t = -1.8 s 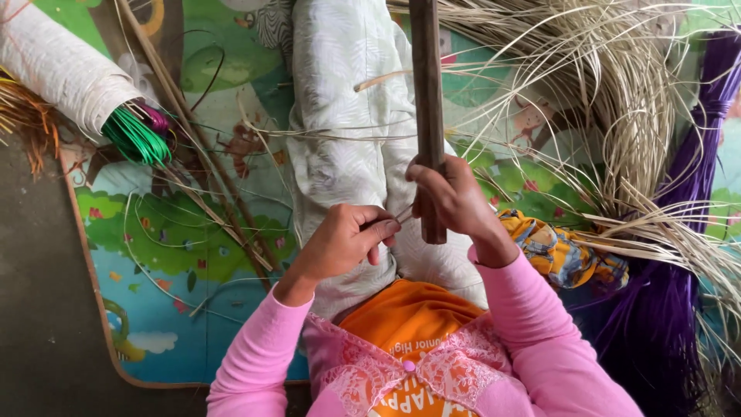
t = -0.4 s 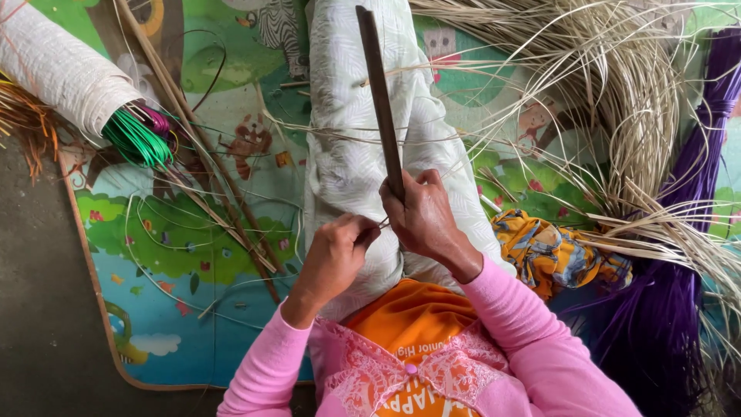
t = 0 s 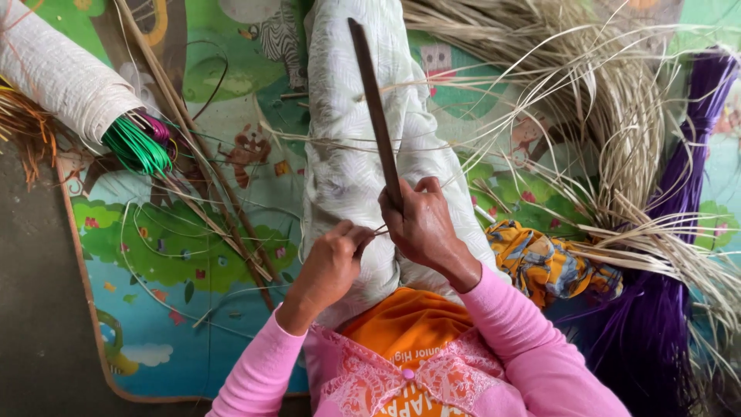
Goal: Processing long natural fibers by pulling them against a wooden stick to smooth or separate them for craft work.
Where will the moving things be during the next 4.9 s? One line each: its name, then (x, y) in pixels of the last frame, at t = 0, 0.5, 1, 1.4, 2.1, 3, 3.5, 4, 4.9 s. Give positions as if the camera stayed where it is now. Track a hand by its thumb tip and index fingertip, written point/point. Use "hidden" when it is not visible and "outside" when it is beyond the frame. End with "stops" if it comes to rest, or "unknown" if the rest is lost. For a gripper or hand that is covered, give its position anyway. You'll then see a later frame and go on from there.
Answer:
dark flat wooden stick: (376, 118) (418, 97) (405, 101) (339, 151) (465, 89) (370, 139) (427, 102) (551, 59) (403, 108)
few thin pale fiber strands: (380, 231) (391, 219) (377, 218) (356, 225) (400, 228) (365, 233) (384, 229) (416, 216) (372, 249)
left hand: (371, 241)/(371, 240) (374, 237)/(376, 238) (368, 229)/(368, 232) (366, 231)/(363, 241) (382, 262)/(378, 272) (373, 236)/(371, 246) (380, 248)/(376, 261) (353, 280)/(352, 289) (357, 279)/(352, 289)
right hand: (382, 200)/(392, 208) (403, 180)/(410, 187) (395, 186)/(403, 194) (359, 209)/(371, 212) (438, 147)/(441, 149) (365, 221)/(370, 231) (396, 169)/(402, 176) (505, 119)/(499, 135) (396, 174)/(392, 173)

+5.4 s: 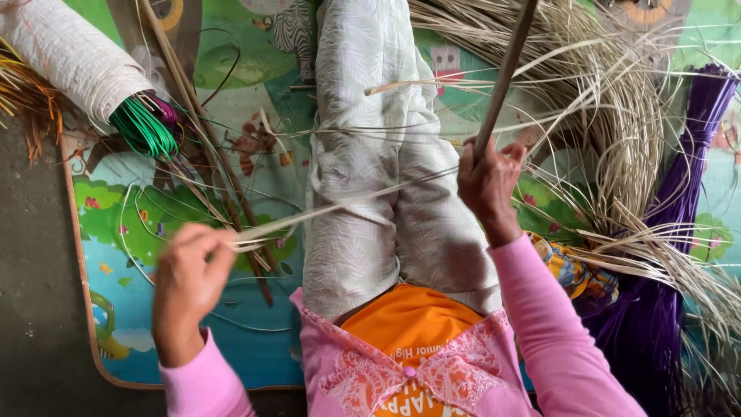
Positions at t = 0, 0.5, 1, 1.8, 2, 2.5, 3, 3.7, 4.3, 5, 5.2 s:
dark flat wooden stick: (506, 75) (384, 124) (387, 134) (478, 127) (377, 150) (486, 76) (373, 119) (355, 151) (595, 61) (368, 149) (447, 91)
few thin pale fiber strands: (342, 205) (381, 227) (385, 233) (385, 231) (373, 244) (401, 238) (334, 205) (371, 233) (425, 214) (384, 247) (407, 246)
left hand: (236, 248)/(230, 246) (379, 229)/(382, 229) (388, 235)/(377, 250) (371, 246)/(359, 265) (376, 249)/(364, 266) (352, 304)/(328, 315) (303, 244)/(296, 206) (374, 243)/(375, 246) (336, 275)/(330, 288) (384, 256)/(380, 263) (390, 277)/(379, 298)
right hand: (465, 146)/(465, 146) (386, 200)/(385, 199) (391, 196)/(395, 203) (441, 195)/(439, 200) (373, 232)/(378, 237) (464, 138)/(463, 141) (393, 198)/(396, 199) (371, 219)/(379, 215) (567, 110)/(557, 129) (382, 214)/(387, 219) (428, 167)/(435, 173)

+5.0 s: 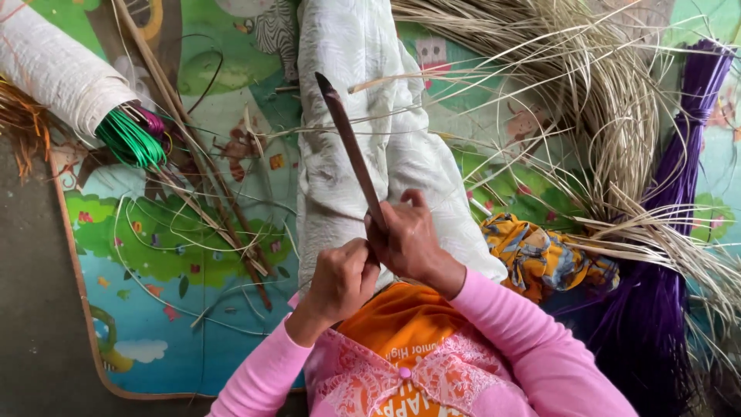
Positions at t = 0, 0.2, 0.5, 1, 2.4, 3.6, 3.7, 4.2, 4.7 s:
dark flat wooden stick: (352, 151) (431, 87) (540, 65) (356, 150) (374, 127) (325, 206) (338, 183) (584, 81) (434, 129)
few thin pale fiber strands: (373, 249) (396, 247) (405, 229) (359, 244) (376, 224) (356, 262) (360, 256) (272, 222) hidden
few thin pale fiber strands: (330, 124) (330, 124) (330, 124) (330, 124) (330, 124) (330, 124) (330, 124) (330, 124) (315, 127)
left hand: (373, 258)/(370, 265) (379, 280)/(369, 301) (317, 296)/(312, 320) (364, 256)/(355, 270) (376, 235)/(379, 242) (363, 259)/(359, 267) (364, 255)/(358, 267) (240, 263)/(243, 270) (257, 136)/(255, 130)
right hand: (370, 215)/(375, 220) (416, 166)/(423, 171) (495, 134)/(507, 139) (374, 237)/(359, 231) (389, 187)/(395, 189) (358, 248)/(366, 246) (361, 235)/(370, 233) (535, 111)/(524, 124) (411, 176)/(405, 187)

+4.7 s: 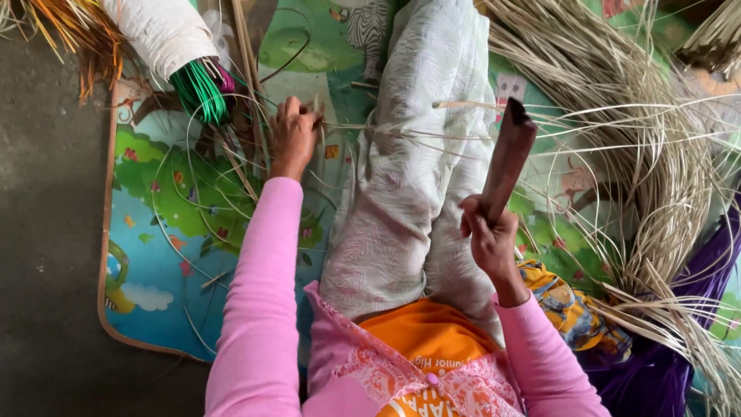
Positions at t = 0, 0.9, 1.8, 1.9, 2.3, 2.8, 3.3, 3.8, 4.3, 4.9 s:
dark flat wooden stick: (505, 162) (554, 102) (517, 103) (483, 106) (387, 123) (443, 85) (586, 86) (425, 135) (474, 94) (570, 100)
few thin pale fiber strands: (382, 129) (419, 189) (420, 188) (417, 189) (393, 201) (412, 195) (423, 212) (385, 219) (410, 217) (375, 180)
left hand: (318, 122)/(318, 116) (416, 192)/(406, 199) (405, 196)/(394, 205) (403, 197)/(394, 205) (396, 195)/(392, 208) (399, 213)/(391, 228) (371, 245)/(352, 263) (396, 229)/(383, 249) (397, 246)/(378, 265) (304, 193)/(294, 183)
right hand: (470, 200)/(458, 209) (448, 168)/(441, 182) (468, 162)/(458, 182) (448, 174)/(437, 189) (393, 187)/(398, 199) (427, 150)/(428, 164) (536, 129)/(538, 148) (392, 216)/(374, 203) (444, 149)/(446, 128) (527, 148)/(526, 138)

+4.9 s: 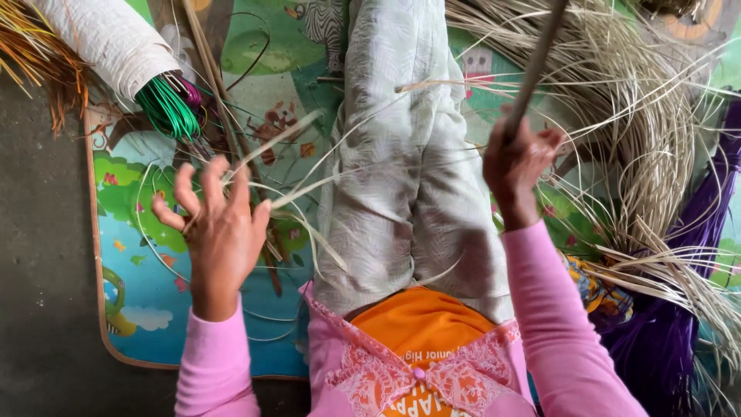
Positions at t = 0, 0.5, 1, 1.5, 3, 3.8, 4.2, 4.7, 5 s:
dark flat wooden stick: (536, 64) (406, 95) (514, 66) (499, 105) (351, 127) (341, 149) (347, 134) (508, 61) (507, 83)
few thin pale fiber strands: (347, 174) (398, 200) (439, 202) (401, 210) (375, 226) (374, 223) (382, 229) (430, 225) (402, 233)
left hand: (277, 196)/(265, 187) (396, 204)/(398, 208) (401, 240)/(394, 256) (384, 224)/(377, 236) (382, 242)/(368, 242) (371, 251)/(374, 251) (386, 232)/(383, 248) (382, 279)/(371, 298) (375, 272)/(371, 282)
right hand: (500, 120)/(498, 110) (410, 172)/(400, 165) (486, 127)/(491, 143) (455, 171)/(436, 180) (374, 200)/(384, 202) (383, 219)/(386, 210) (385, 201)/(390, 204) (503, 118)/(507, 134) (484, 136)/(478, 149)

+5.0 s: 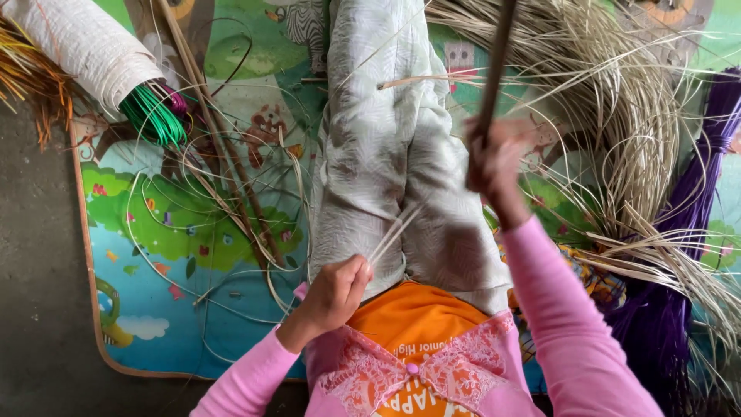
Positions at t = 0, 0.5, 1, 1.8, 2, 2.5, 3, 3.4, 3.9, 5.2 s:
dark flat wooden stick: (494, 75) (359, 124) (489, 50) (331, 135) (330, 135) (515, 49) (327, 156) (400, 75) (465, 55) (613, 38)
few thin pale fiber strands: (396, 232) (387, 239) (365, 215) (367, 220) (371, 226) (424, 207) (368, 229) (389, 223) (364, 208) (415, 196)
left hand: (370, 272)/(366, 283) (379, 269)/(365, 284) (298, 270)/(283, 265) (364, 243)/(362, 245) (374, 234)/(375, 241) (361, 270)/(358, 292) (375, 235)/(369, 249) (368, 251)/(361, 274) (323, 239)/(315, 218) (357, 262)/(365, 273)
right hand: (474, 130)/(469, 143) (396, 185)/(393, 192) (477, 112)/(476, 122) (369, 206)/(373, 199) (374, 200)/(379, 199) (506, 95)/(510, 107) (369, 216)/(375, 229) (417, 142)/(423, 148) (468, 117)/(470, 126) (577, 81)/(562, 101)

